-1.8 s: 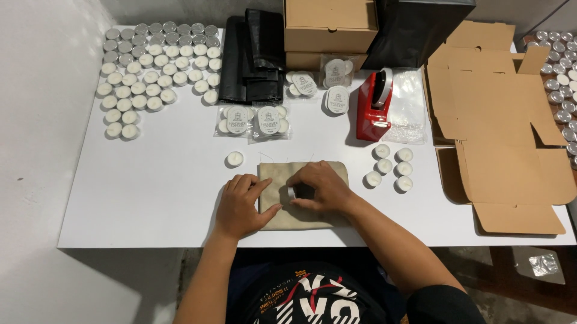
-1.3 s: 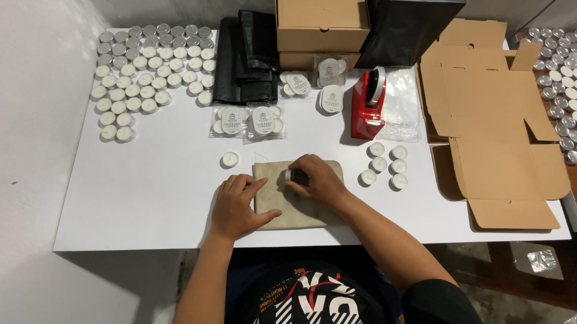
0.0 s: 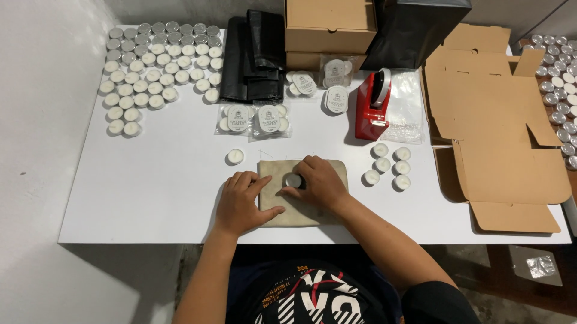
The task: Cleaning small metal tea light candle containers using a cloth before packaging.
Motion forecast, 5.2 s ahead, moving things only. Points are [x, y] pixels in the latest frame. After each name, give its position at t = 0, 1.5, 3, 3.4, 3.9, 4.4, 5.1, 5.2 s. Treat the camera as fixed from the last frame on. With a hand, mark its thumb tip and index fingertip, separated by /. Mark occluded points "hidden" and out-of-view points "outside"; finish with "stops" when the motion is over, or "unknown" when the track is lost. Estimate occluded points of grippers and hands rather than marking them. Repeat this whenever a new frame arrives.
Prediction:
right hand: [283, 190]/[296, 173] [289, 190]/[291, 182] [291, 184]/[292, 169] [287, 187]/[288, 173] [290, 194]/[290, 178] [291, 185]/[288, 171] [289, 187]/[287, 176] [292, 196]/[290, 185]

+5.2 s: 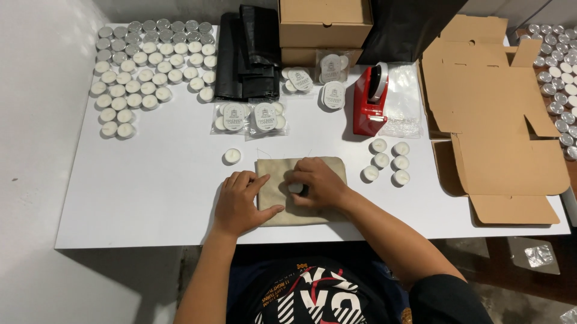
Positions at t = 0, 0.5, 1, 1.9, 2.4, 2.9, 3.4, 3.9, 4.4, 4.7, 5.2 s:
white tea light candle in metal cup: [296, 187] [294, 174] [290, 186] [365, 192] [403, 190] stops
white tea light candle in metal cup: [233, 156] [233, 156] [233, 156] [233, 156] [233, 156] [233, 156] [239, 159] [296, 183] [296, 183] [292, 199] [298, 173]
left hand: [282, 206]/[267, 178] [281, 206]/[267, 178] [281, 206]/[267, 179] [280, 208]/[266, 180] [280, 206]/[267, 178] [235, 171]/[225, 156] [242, 165]/[236, 158] [291, 211]/[284, 169] [303, 217]/[282, 169] [300, 218]/[279, 168] [307, 220]/[276, 166]
right hand: [291, 194]/[288, 183] [291, 181]/[289, 169] [289, 192]/[282, 180] [362, 198]/[357, 184] [397, 193]/[408, 190] [372, 195]/[384, 189] [355, 199]/[361, 190] [295, 192]/[289, 172] [291, 192]/[290, 173] [288, 207]/[283, 193] [300, 180]/[293, 166]

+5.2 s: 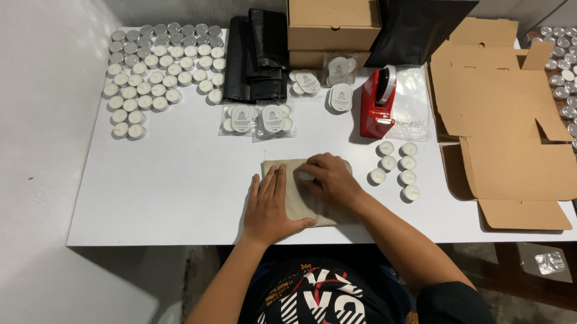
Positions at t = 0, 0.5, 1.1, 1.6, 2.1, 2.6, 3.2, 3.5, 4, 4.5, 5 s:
white tea light candle in metal cup: [306, 175] [293, 199] [292, 198] [301, 185] [299, 185] [300, 185] [299, 190] [330, 157] [343, 167] [346, 167] [310, 181]
left hand: [314, 222]/[284, 168] [306, 222]/[284, 167] [309, 221]/[283, 167] [313, 223]/[283, 167] [313, 223]/[283, 165] [313, 222]/[283, 166] [306, 225]/[283, 167] [316, 223]/[282, 168] [316, 222]/[284, 168] [316, 222]/[284, 168] [316, 224]/[303, 196]
right hand: [307, 182]/[300, 168] [291, 206]/[282, 194] [295, 197]/[287, 183] [300, 191]/[292, 176] [297, 192]/[289, 178] [298, 190]/[292, 177] [298, 195]/[293, 185] [324, 162]/[322, 149] [336, 169]/[338, 164] [339, 175]/[339, 163] [306, 189]/[306, 173]

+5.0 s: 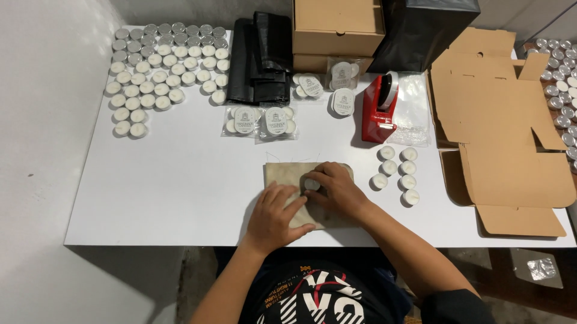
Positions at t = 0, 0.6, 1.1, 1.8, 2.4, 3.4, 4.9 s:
white tea light candle in metal cup: [312, 184] [310, 178] [303, 183] [294, 174] [298, 172] [314, 174] [300, 191]
left hand: [318, 227]/[305, 199] [313, 225]/[303, 212] [307, 257]/[292, 227] [285, 233]/[292, 227] [278, 235]/[293, 227] stops
right hand: [308, 192]/[308, 176] [308, 186]/[307, 171] [301, 193]/[299, 179] [290, 186]/[286, 174] [298, 179]/[293, 167] [309, 181]/[306, 168] [298, 200]/[298, 185]

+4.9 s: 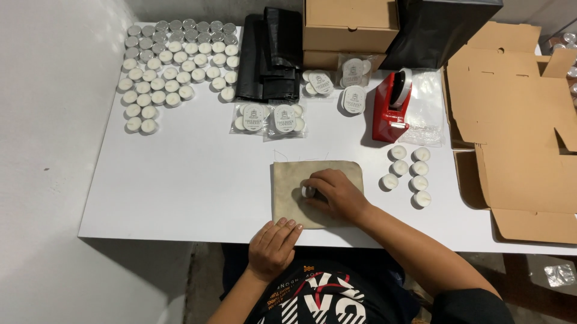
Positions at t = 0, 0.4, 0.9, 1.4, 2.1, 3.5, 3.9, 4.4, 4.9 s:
white tea light candle in metal cup: [307, 191] [312, 187] [310, 189] [309, 198] [328, 204] hidden [403, 194] stops
right hand: [305, 199]/[305, 184] [313, 191]/[307, 184] [308, 199]/[305, 178] [306, 205]/[302, 189] [327, 215]/[324, 193] [375, 188]/[382, 162] [444, 174]/[452, 149] [437, 178]/[441, 155] [343, 215]/[350, 182]

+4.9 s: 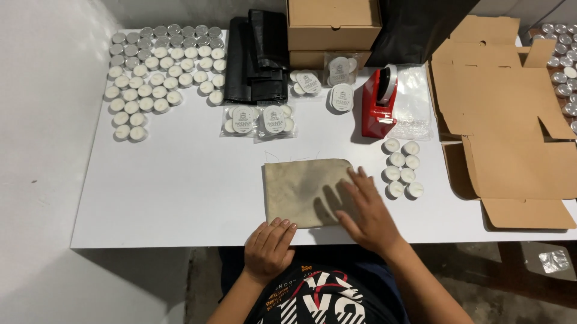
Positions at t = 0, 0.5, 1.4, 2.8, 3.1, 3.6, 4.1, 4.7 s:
bunch of four white tea lights: [130, 126] [130, 126] [130, 126] [130, 126] [128, 127] [137, 141] [225, 190] [228, 189]
left hand: [282, 239]/[294, 226] [303, 244]/[291, 212] [304, 245]/[281, 199] [203, 170]/[186, 156] [166, 142]/[131, 123] [181, 156]/[147, 132] [249, 205]/[239, 184] [239, 188]/[232, 175]
right hand: [337, 213]/[342, 180] [308, 237]/[315, 189] [306, 218]/[313, 179] stops

